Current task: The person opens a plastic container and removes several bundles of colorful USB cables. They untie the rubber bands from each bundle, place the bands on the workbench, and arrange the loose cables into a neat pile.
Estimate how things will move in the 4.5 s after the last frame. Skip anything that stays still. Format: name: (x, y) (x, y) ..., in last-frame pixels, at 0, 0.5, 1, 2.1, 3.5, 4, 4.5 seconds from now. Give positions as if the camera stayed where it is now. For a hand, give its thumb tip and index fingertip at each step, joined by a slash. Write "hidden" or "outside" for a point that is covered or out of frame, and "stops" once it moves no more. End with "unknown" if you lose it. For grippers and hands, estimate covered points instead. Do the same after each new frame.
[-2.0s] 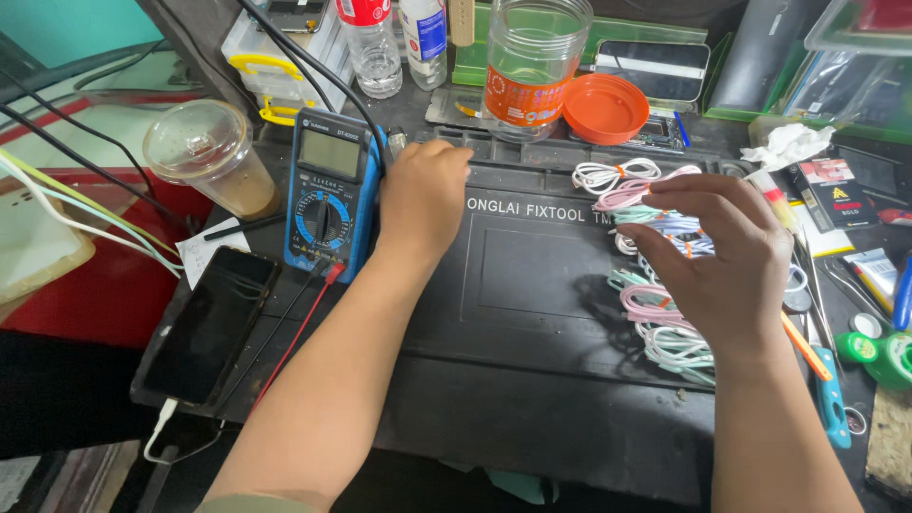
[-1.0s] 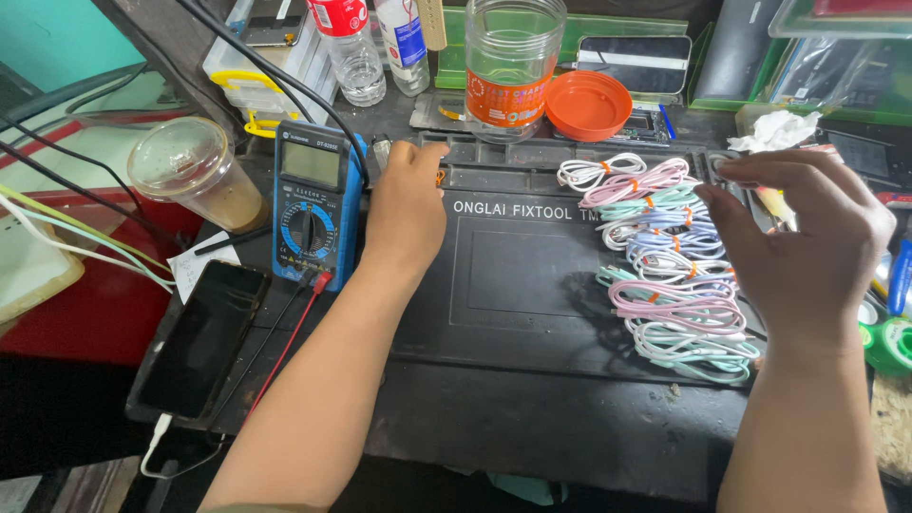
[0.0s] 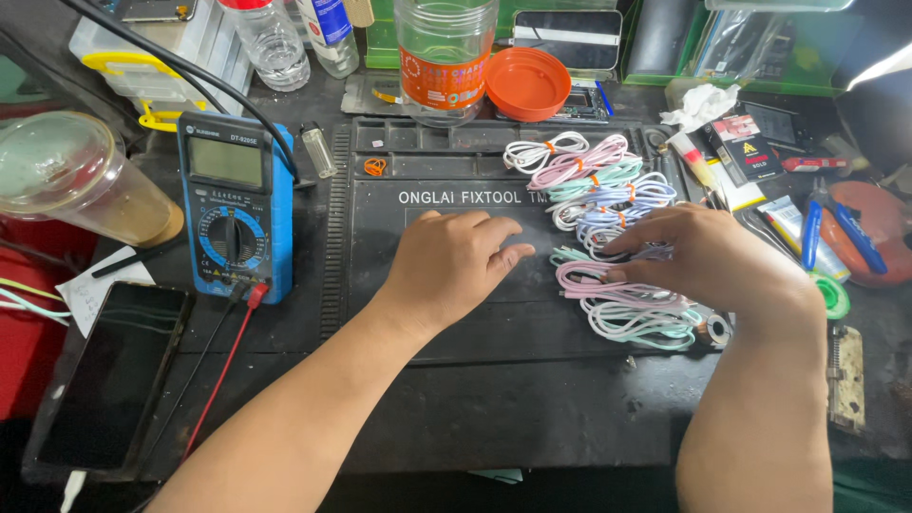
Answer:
mint green USB cable: (584, 259) (587, 267) (641, 188) (516, 180) (567, 238) (559, 229) (566, 247)
orange rubber band: hidden hidden (638, 202) (517, 188) (529, 239) (494, 220) hidden
left hand: (527, 252)/(512, 236) (532, 259)/(518, 239) (550, 303)/(550, 292) (497, 197)/(509, 179) (498, 236)/(493, 255) (488, 203)/(490, 222) (486, 218)/(500, 239)
right hand: (617, 275)/(610, 261) (579, 277)/(578, 254) (652, 179)/(662, 174) (524, 223)/(517, 189) (601, 246)/(578, 256) (582, 253)/(559, 225) (598, 245)/(598, 278)

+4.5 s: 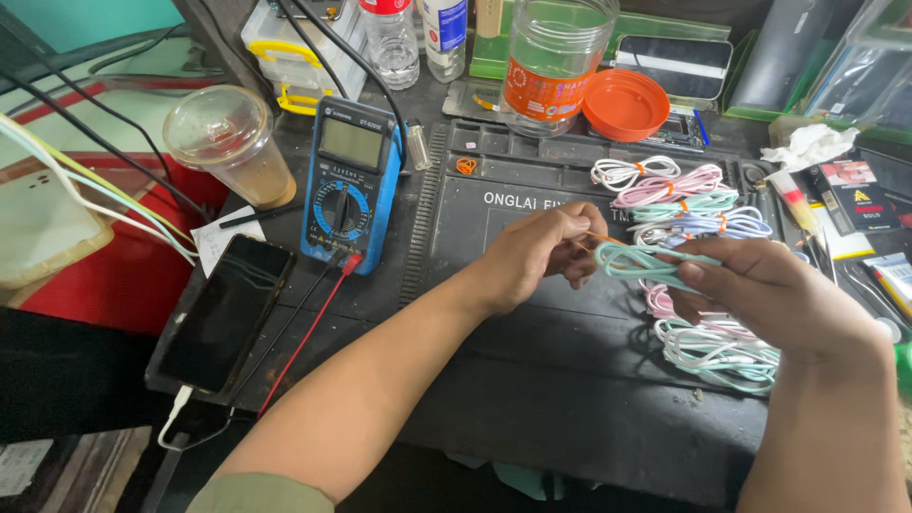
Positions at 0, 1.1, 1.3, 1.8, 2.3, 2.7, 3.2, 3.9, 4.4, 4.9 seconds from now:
mint green USB cable: (653, 265) (703, 201) (705, 199) (696, 205) (698, 205) (703, 205) (702, 189) (757, 334) stops
lavender USB cable: (809, 269) (809, 269) (809, 269) (809, 269) (809, 269) (809, 269) (809, 269) (809, 269) (883, 241) (776, 237)
orange rubber band: hidden (517, 153) (546, 164) (543, 164) (514, 159) (477, 153) (475, 157) stops
orange rubber band: hidden hidden hidden hidden hidden hidden hidden hidden (872, 240) (785, 246)
left hand: (583, 223)/(592, 245) (516, 166)/(512, 171) (541, 171)/(544, 174) (543, 172)/(542, 173) (516, 165)/(519, 137) (450, 171)/(462, 173) (543, 173)/(541, 150) (638, 293)/(653, 265) (684, 389)/(710, 360) (685, 393)/(682, 357)
right hand: (690, 268)/(683, 302) (729, 215)/(709, 210) (725, 213)/(714, 236) (718, 214)/(724, 261) (721, 213)/(726, 260) (720, 213)/(728, 259) (719, 205)/(701, 232) (823, 256)/(799, 242) (874, 254)/(889, 226) (771, 262)/(784, 266)

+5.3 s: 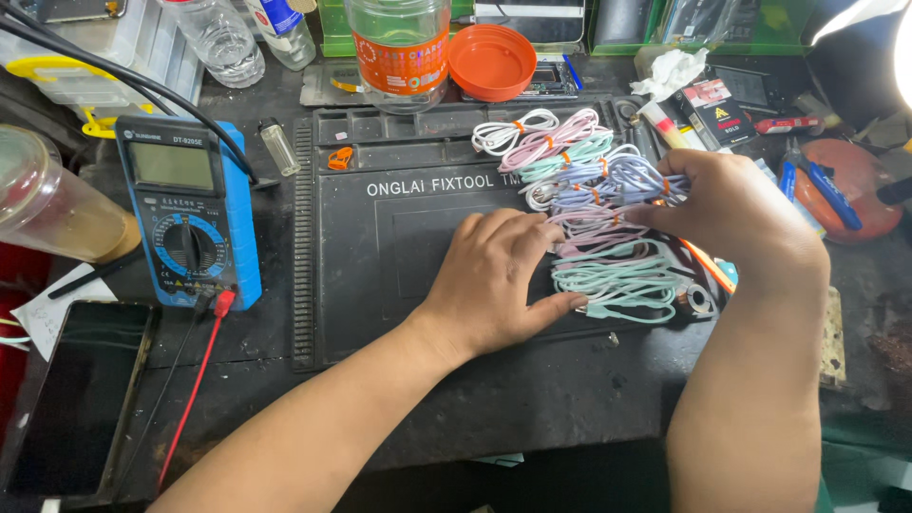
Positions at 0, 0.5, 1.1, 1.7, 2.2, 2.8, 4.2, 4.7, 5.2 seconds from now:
lavender USB cable: (648, 180) (659, 204) (635, 167) (474, 170) (475, 165) (494, 151) (598, 133) (666, 125) (615, 258)
orange rubber band: (665, 187) (673, 208) (652, 169) (499, 170) (499, 173) (500, 187) hidden hidden hidden
left hand: (584, 303)/(558, 241) (579, 308)/(574, 233) (580, 299)/(583, 246) (476, 186)/(468, 166) (482, 192)/(483, 183) (488, 211)/(491, 214) (333, 185)/(341, 184) (358, 159)/(377, 139) (440, 175)/(432, 163)
right hand: (630, 218)/(663, 200) (640, 239)/(698, 235) (617, 201)/(649, 161) (519, 173)/(498, 176) (520, 180)/(501, 184) (530, 166)/(529, 167) (641, 137)/(648, 159) (698, 116)/(695, 145) (674, 184)/(657, 189)

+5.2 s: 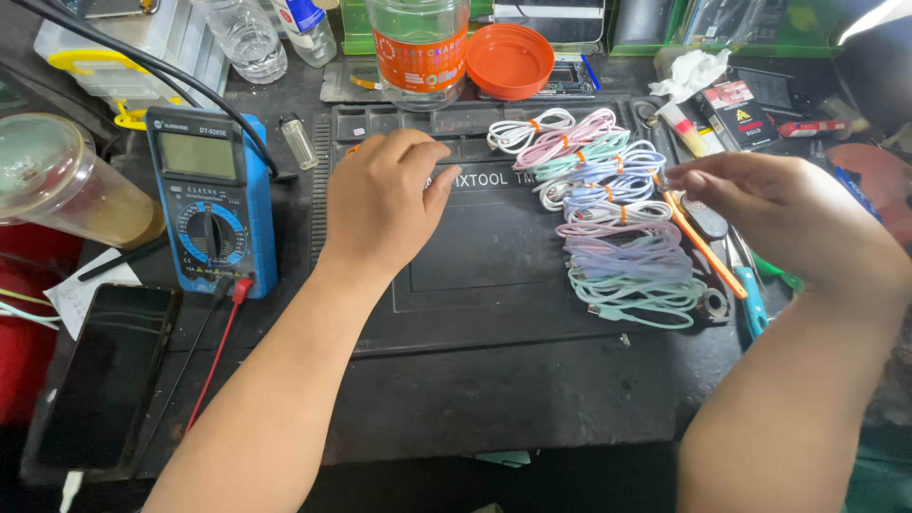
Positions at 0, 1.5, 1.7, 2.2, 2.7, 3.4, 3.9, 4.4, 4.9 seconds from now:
white USB cable: (617, 217) (527, 145) (467, 177) (475, 170) (491, 178) (432, 156) (414, 137) (619, 264) (619, 264)
orange rubber band: (623, 215) (541, 157) (482, 186) (493, 174) (502, 179) hidden hidden (797, 62) (504, 172)
left hand: (452, 169)/(444, 157) (474, 180)/(453, 149) (461, 158)/(489, 130) (486, 174)/(495, 159) (487, 176)/(508, 189) (433, 135)/(455, 144) (416, 128)/(443, 137) (650, 301)/(662, 198) (510, 230)/(500, 235)
right hand: (688, 183)/(671, 188) (565, 164)/(565, 154) (510, 181)/(494, 184) (527, 175)/(518, 148) (504, 189)/(498, 189) (467, 252)/(465, 249) (527, 193)/(528, 188) (778, 67)/(784, 74) (510, 174)/(502, 173)

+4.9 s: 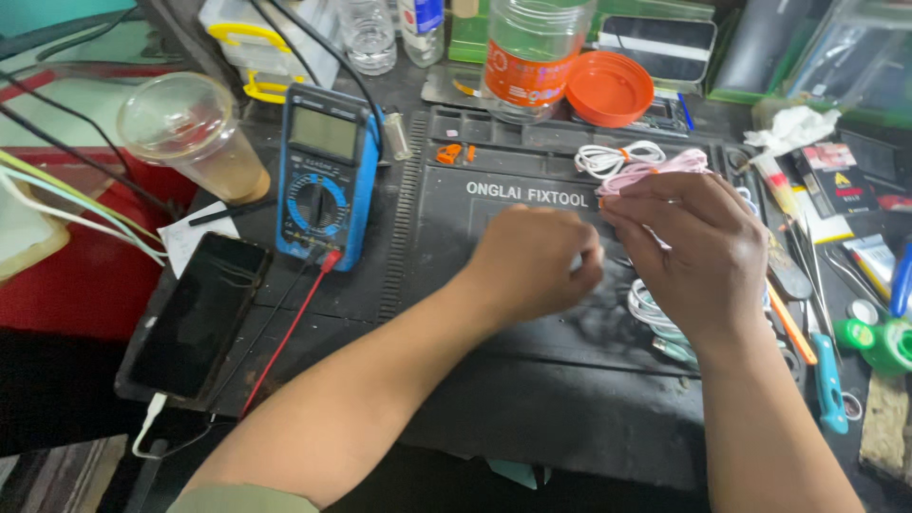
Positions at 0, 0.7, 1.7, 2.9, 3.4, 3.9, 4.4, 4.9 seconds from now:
lavender USB cable: hidden hidden (722, 233) (581, 196) (591, 203) (603, 205) (605, 187) (610, 242)
orange rubber band: (604, 202) (477, 159) stops
orange rubber band: hidden hidden (728, 231) (590, 202) (595, 209) (603, 219) (611, 224) (756, 186)
left hand: (591, 257)/(578, 261) (594, 284)/(580, 286) (652, 333)/(679, 287) (579, 183)/(587, 185) (591, 207)/(596, 207) (604, 220)/(613, 207) (584, 220)/(613, 202) (567, 245)/(612, 252)
right hand: (610, 205)/(604, 202) (581, 153)/(584, 154) (777, 241)/(767, 228) (607, 220)/(602, 208) (607, 217)/(603, 213) (608, 221)/(609, 219) (645, 251)/(639, 252) (709, 218)/(709, 222)

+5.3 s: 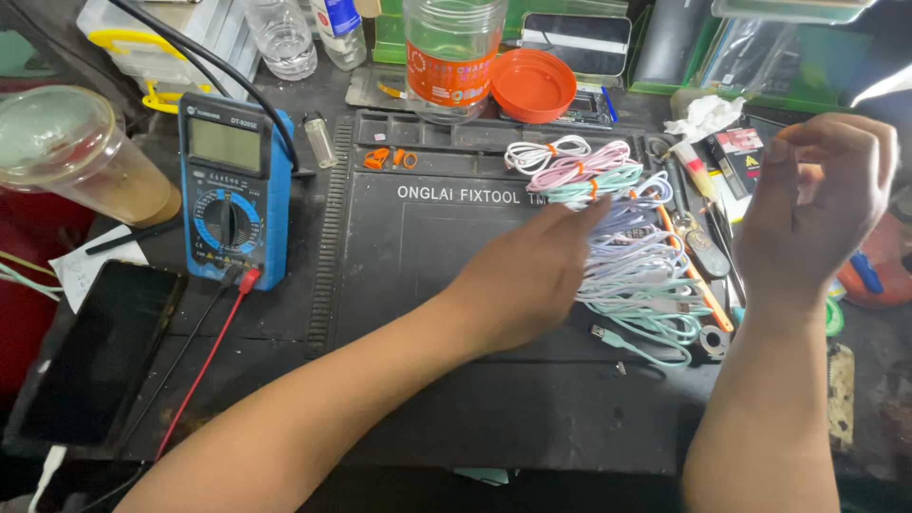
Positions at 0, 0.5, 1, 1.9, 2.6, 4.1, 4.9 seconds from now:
lavender USB cable: (636, 197) (636, 197) (636, 197) (616, 202) (495, 212) (445, 220) (383, 214)
orange rubber band: (788, 131) (581, 189) (401, 157) stops
orange rubber band: (634, 195) hidden hidden (628, 198) (506, 215) (480, 228) (462, 240)
left hand: (582, 258)/(605, 203) (582, 344)/(551, 315) (561, 332)/(563, 308) (584, 377)/(557, 358) (495, 176)/(507, 145) (484, 163)/(507, 182) (397, 130)/(429, 151)
right hand: (782, 139)/(785, 144) (589, 184)/(589, 188) (420, 156)/(411, 135) (634, 216)/(611, 198) (524, 209)/(534, 148) (495, 239)/(496, 239) (481, 243)/(488, 241)

